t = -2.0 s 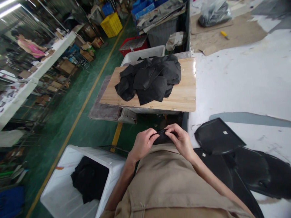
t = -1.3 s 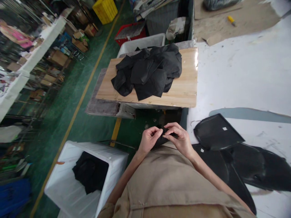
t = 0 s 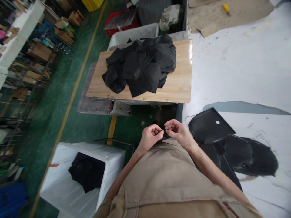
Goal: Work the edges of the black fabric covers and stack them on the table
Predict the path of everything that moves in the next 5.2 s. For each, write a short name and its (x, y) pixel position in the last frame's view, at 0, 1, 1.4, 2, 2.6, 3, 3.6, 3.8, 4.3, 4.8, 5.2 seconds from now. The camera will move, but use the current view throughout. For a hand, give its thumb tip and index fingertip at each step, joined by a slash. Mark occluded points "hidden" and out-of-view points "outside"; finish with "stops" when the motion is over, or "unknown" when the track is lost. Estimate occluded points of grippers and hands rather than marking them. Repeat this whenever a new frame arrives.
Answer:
left hand: (164, 132)/(162, 134) (165, 133)/(164, 135) (164, 131)/(163, 135) (166, 132)/(165, 135) (167, 136)/(163, 138) (163, 134)/(158, 139) (159, 133)/(154, 139) (158, 133)/(152, 138) (152, 127)/(147, 133) (150, 124)/(149, 130) (148, 122)/(147, 127)
right hand: (165, 130)/(166, 126) (165, 130)/(163, 126) (169, 138)/(167, 128) (169, 130)/(169, 132) (169, 129)/(170, 132) (165, 134)/(167, 135) (166, 136)/(167, 136) (164, 139)/(167, 140) (170, 131)/(176, 135) (175, 129)/(179, 128) (181, 122)/(178, 127)

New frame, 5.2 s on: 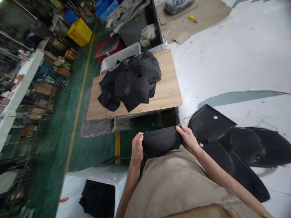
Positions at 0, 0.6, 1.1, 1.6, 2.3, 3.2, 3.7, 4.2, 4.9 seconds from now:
black fabric cover: (162, 142) (159, 142) (162, 128) (126, 83) stops
black fabric cover with white sticker: (211, 123) (211, 123) (211, 123) (204, 126) (172, 132) (161, 133) (153, 141) (159, 136) (152, 135)
left hand: (143, 135)/(144, 140) (151, 134)/(146, 140) (156, 115)/(151, 120) (147, 114)/(146, 116) (161, 131)/(163, 130) (149, 135)/(148, 132) unknown
right hand: (176, 127)/(175, 132) (174, 120)/(174, 128) (194, 114)/(192, 120) (222, 119)/(222, 118) (177, 122)/(175, 113) (170, 128)/(174, 128) (171, 133)/(175, 132) (167, 125)/(171, 125) (170, 119)/(164, 122)

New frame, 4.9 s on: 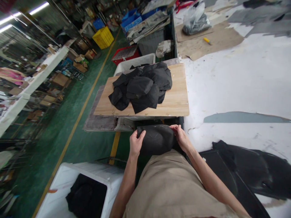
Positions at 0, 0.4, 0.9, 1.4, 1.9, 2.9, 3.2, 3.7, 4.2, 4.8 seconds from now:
black fabric cover with white sticker: (157, 139) (158, 140) (159, 140) (159, 141) (162, 142) (167, 145) (165, 150) (164, 150) (169, 149) (170, 149)
left hand: (145, 131)/(145, 131) (147, 133)/(147, 131) (143, 133)/(146, 135) (143, 133)/(144, 136) (145, 135)/(145, 135) (166, 146)/(161, 144) (163, 140)/(158, 147) (165, 140)/(164, 144) (166, 141)/(165, 144) (168, 142)/(167, 145)
right hand: (177, 126)/(170, 128) (171, 133)/(174, 134) (173, 130)/(177, 132) (173, 130)/(178, 132) (173, 133)/(178, 135) (165, 143)/(168, 143) (166, 147)/(170, 145) (166, 146)/(168, 147) (168, 144)/(169, 141) (170, 142)/(169, 138)

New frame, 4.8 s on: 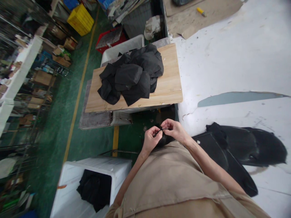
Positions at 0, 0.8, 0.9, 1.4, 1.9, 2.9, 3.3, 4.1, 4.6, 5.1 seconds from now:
black fabric cover with white sticker: (164, 137) (166, 137) (166, 137) (164, 137) (163, 138) (159, 137) (160, 137) (160, 135) (160, 132) (162, 134)
left hand: (162, 131)/(161, 134) (162, 131)/(162, 134) (162, 131)/(162, 133) (161, 130)/(162, 133) (163, 133)/(162, 134) (154, 131)/(152, 137) (154, 130)/(152, 136) (150, 128)/(148, 133) stops
right hand: (164, 131)/(162, 127) (166, 129)/(163, 128) (166, 136)/(164, 130) (165, 131)/(166, 132) (165, 130)/(167, 132) (163, 131)/(166, 133) (163, 130)/(168, 132) (165, 132)/(170, 132) (168, 126)/(171, 128) (168, 124)/(172, 127)

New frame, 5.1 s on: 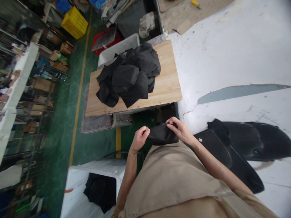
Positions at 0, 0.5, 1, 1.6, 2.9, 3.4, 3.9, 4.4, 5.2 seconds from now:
black fabric cover with white sticker: (162, 134) (163, 134) (161, 138) (161, 139) (160, 142) (160, 142) (162, 142) (164, 140) (166, 140)
left hand: (150, 130)/(147, 136) (149, 130)/(149, 136) (158, 132)/(158, 133) (158, 133)/(159, 136) (161, 131)/(161, 135) (163, 132)/(162, 134) (163, 133)/(162, 135) (165, 134)/(163, 137) (165, 134)/(164, 137)
right hand: (168, 124)/(172, 127) (168, 124)/(171, 127) (164, 129)/(167, 130) (164, 130)/(167, 131) (163, 137)/(166, 134) (162, 136)/(165, 136) (163, 135)/(166, 133) (165, 133)/(164, 130) (166, 133)/(166, 130)

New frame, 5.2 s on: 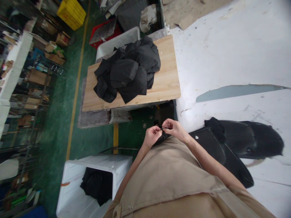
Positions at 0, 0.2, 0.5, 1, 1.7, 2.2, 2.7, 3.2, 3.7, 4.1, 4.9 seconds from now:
left hand: (162, 130)/(161, 133) (162, 131)/(161, 134) (162, 132)/(161, 134) (162, 132)/(161, 134) (163, 133)/(162, 135) (162, 132)/(163, 136) (165, 135)/(163, 136) (165, 134)/(163, 138) (164, 134)/(162, 139) (162, 134)/(159, 140) (160, 133)/(155, 139)
right hand: (163, 130)/(163, 127) (163, 130)/(164, 127) (164, 131)/(164, 128) (163, 130)/(163, 127) (166, 134)/(164, 132) stops

